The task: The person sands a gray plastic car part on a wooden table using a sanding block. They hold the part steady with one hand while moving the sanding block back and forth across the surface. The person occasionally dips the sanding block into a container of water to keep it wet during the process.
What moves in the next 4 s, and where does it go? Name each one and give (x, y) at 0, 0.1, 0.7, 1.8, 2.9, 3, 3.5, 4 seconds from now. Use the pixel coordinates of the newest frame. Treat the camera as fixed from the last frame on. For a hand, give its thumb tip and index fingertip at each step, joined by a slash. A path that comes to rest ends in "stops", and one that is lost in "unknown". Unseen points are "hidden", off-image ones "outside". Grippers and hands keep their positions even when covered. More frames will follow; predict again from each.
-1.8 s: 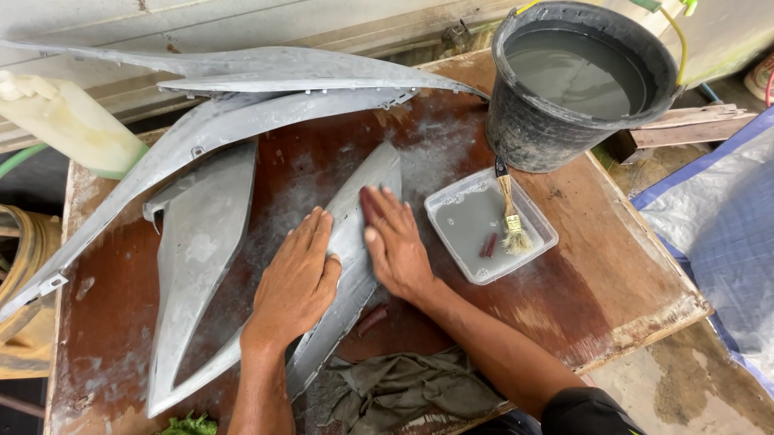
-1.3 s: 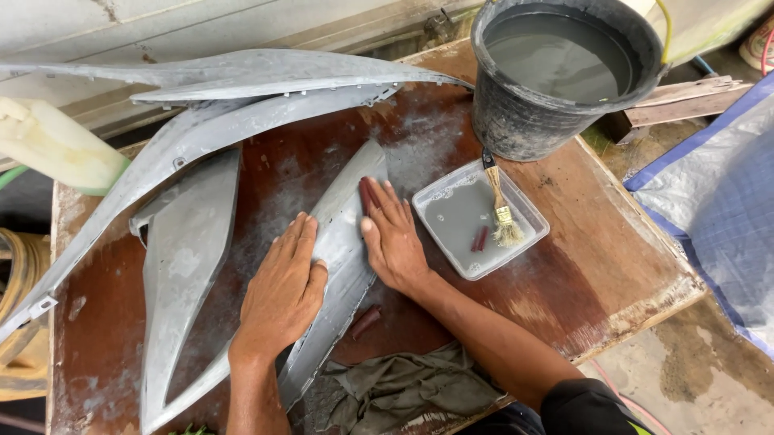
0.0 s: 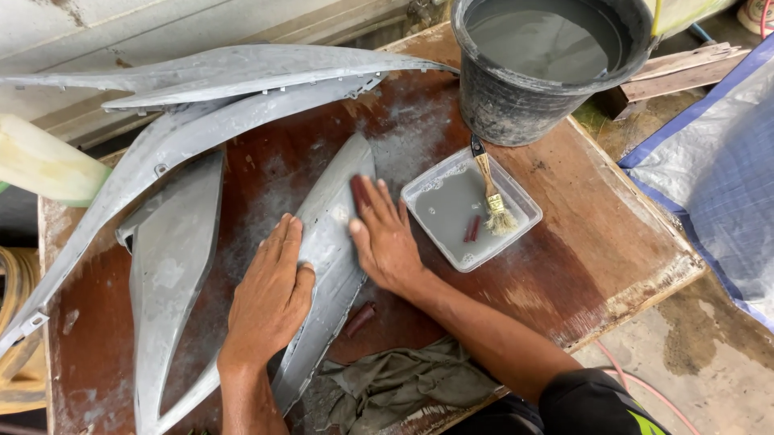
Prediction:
dark red sanding block: (359, 191) (367, 184) (366, 190) (371, 178) (363, 175) (365, 166) (363, 160) (366, 167)
right hand: (356, 222)/(358, 185) (359, 215)/(365, 180) (360, 217)/(363, 195) (365, 203)/(369, 178) (359, 199)/(360, 178) (361, 186)/(362, 167) (358, 179)/(361, 157) (352, 194)/(354, 171)

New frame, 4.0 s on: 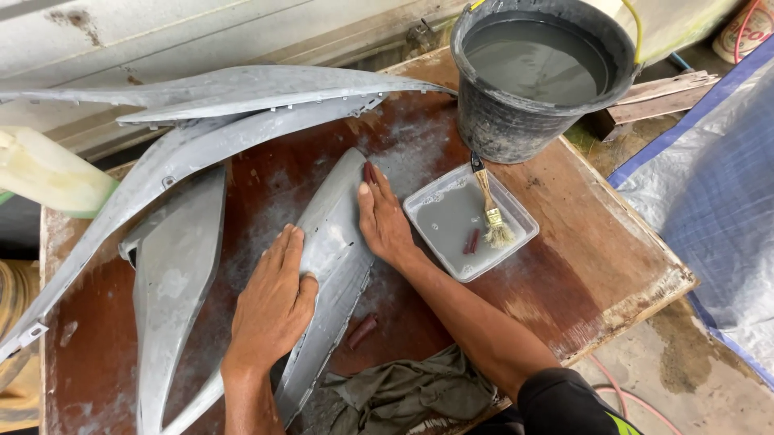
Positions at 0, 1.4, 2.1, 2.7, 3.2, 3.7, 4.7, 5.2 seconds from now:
dark red sanding block: (369, 174) (370, 217) (369, 221) (371, 219) (366, 223) (362, 225) (360, 211) (352, 205)
right hand: (356, 200)/(357, 178) (363, 247)/(367, 224) (361, 249)/(368, 228) (361, 247)/(371, 229) (356, 256)/(363, 230) (353, 261)/(360, 230) (354, 238)/(358, 211) (351, 232)/(350, 206)

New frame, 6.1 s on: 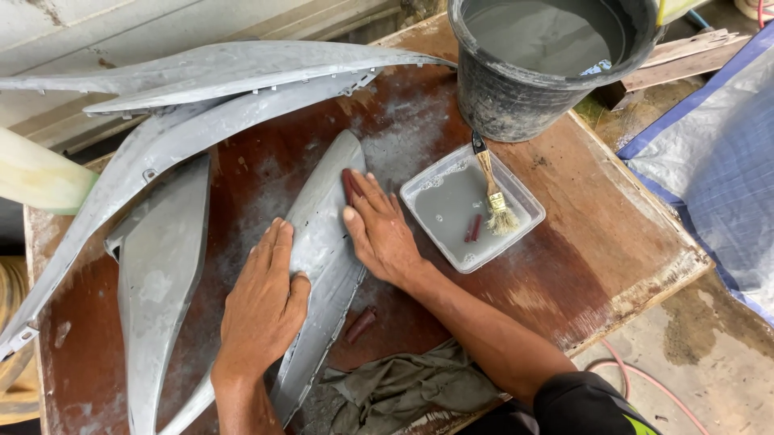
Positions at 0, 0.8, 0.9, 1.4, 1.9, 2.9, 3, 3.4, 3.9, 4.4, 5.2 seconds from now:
dark red sanding block: (350, 185) (357, 216) (355, 221) (352, 234) (348, 235) (367, 209) (366, 209) (368, 206) (364, 207) (443, 187) (457, 190)
left hand: (296, 281)/(283, 230) (296, 279)/(285, 229) (296, 280)/(284, 229) (296, 279)/(283, 229) (295, 278)/(283, 229) (296, 280)/(284, 229) (294, 280)/(283, 229) (296, 280)/(285, 230) (302, 273)/(284, 227) (420, 273)/(402, 232) (466, 239)/(455, 236)
right hand: (347, 212)/(346, 193) (360, 251)/(357, 215) (360, 260)/(357, 231) (360, 276)/(356, 239) (354, 280)/(350, 236) (375, 255)/(367, 206) (373, 253)/(366, 203) (376, 252)/(368, 200) (375, 251)/(364, 203) (449, 218)/(443, 180) (464, 214)/(455, 196)

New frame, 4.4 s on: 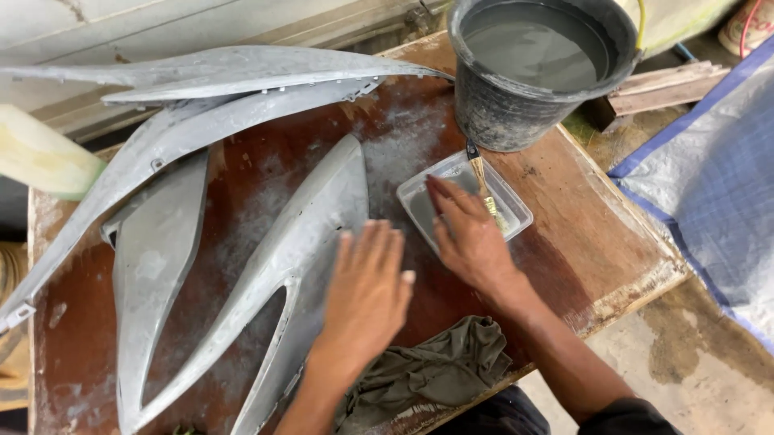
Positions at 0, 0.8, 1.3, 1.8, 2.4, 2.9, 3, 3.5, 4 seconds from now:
dark red sanding block: (433, 191) (448, 197) (447, 193) (449, 197) (438, 200) (350, 216) (353, 219) (358, 222) (368, 207)
left hand: (408, 271)/(393, 231) (454, 244)/(444, 242) (457, 244)/(450, 231) (459, 241)/(451, 230) (343, 236)/(329, 215) (313, 246)/(297, 212) stops
right hand: (438, 221)/(433, 184) (453, 220)/(446, 204) (454, 216)/(445, 198) (450, 211)/(448, 201) (438, 216)/(435, 200) (356, 252)/(343, 218) (359, 255)/(346, 221) (362, 252)/(351, 223) (370, 230)/(367, 213)

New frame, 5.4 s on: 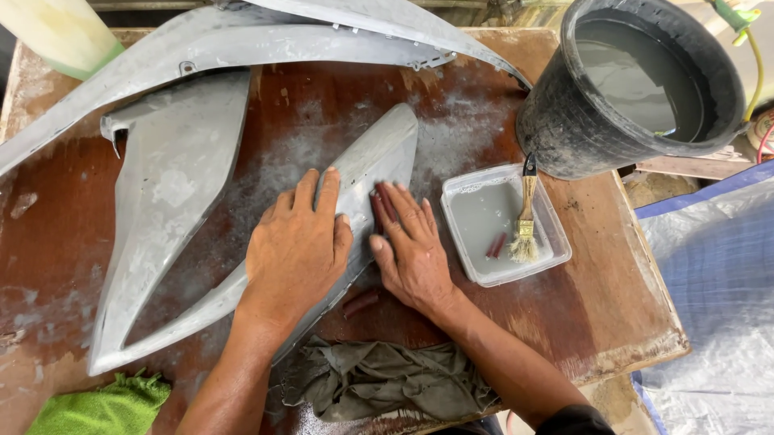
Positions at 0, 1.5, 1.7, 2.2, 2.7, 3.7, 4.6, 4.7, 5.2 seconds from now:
dark red sanding block: (381, 202) (377, 189) (386, 179) (378, 182) (373, 183) (396, 186) (393, 205) (386, 215) (387, 211)
right hand: (371, 237)/(371, 198) (365, 222)/(367, 182) (377, 206)/(378, 169) (368, 211)/(365, 172) (364, 215)/(362, 173) (388, 211)/(389, 182) (384, 229)/(386, 204) (375, 241)/(376, 213) (381, 236)/(382, 210)

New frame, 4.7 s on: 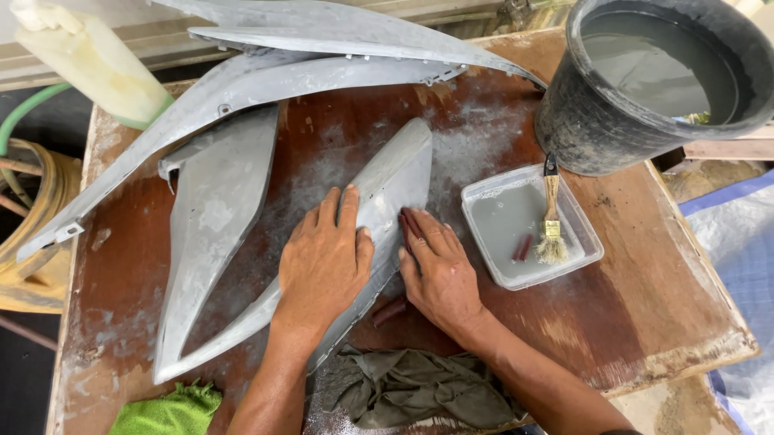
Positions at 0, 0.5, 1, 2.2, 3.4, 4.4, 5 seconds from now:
dark red sanding block: (409, 224) (411, 220) (409, 219) (397, 211) (393, 213) (393, 203) (387, 203)
right hand: (400, 249)/(399, 222) (407, 245)/(406, 219) (406, 245)/(401, 221) (396, 234)/(387, 209) (392, 237)/(381, 208) (389, 226)/(381, 197) (382, 235)/(374, 200)

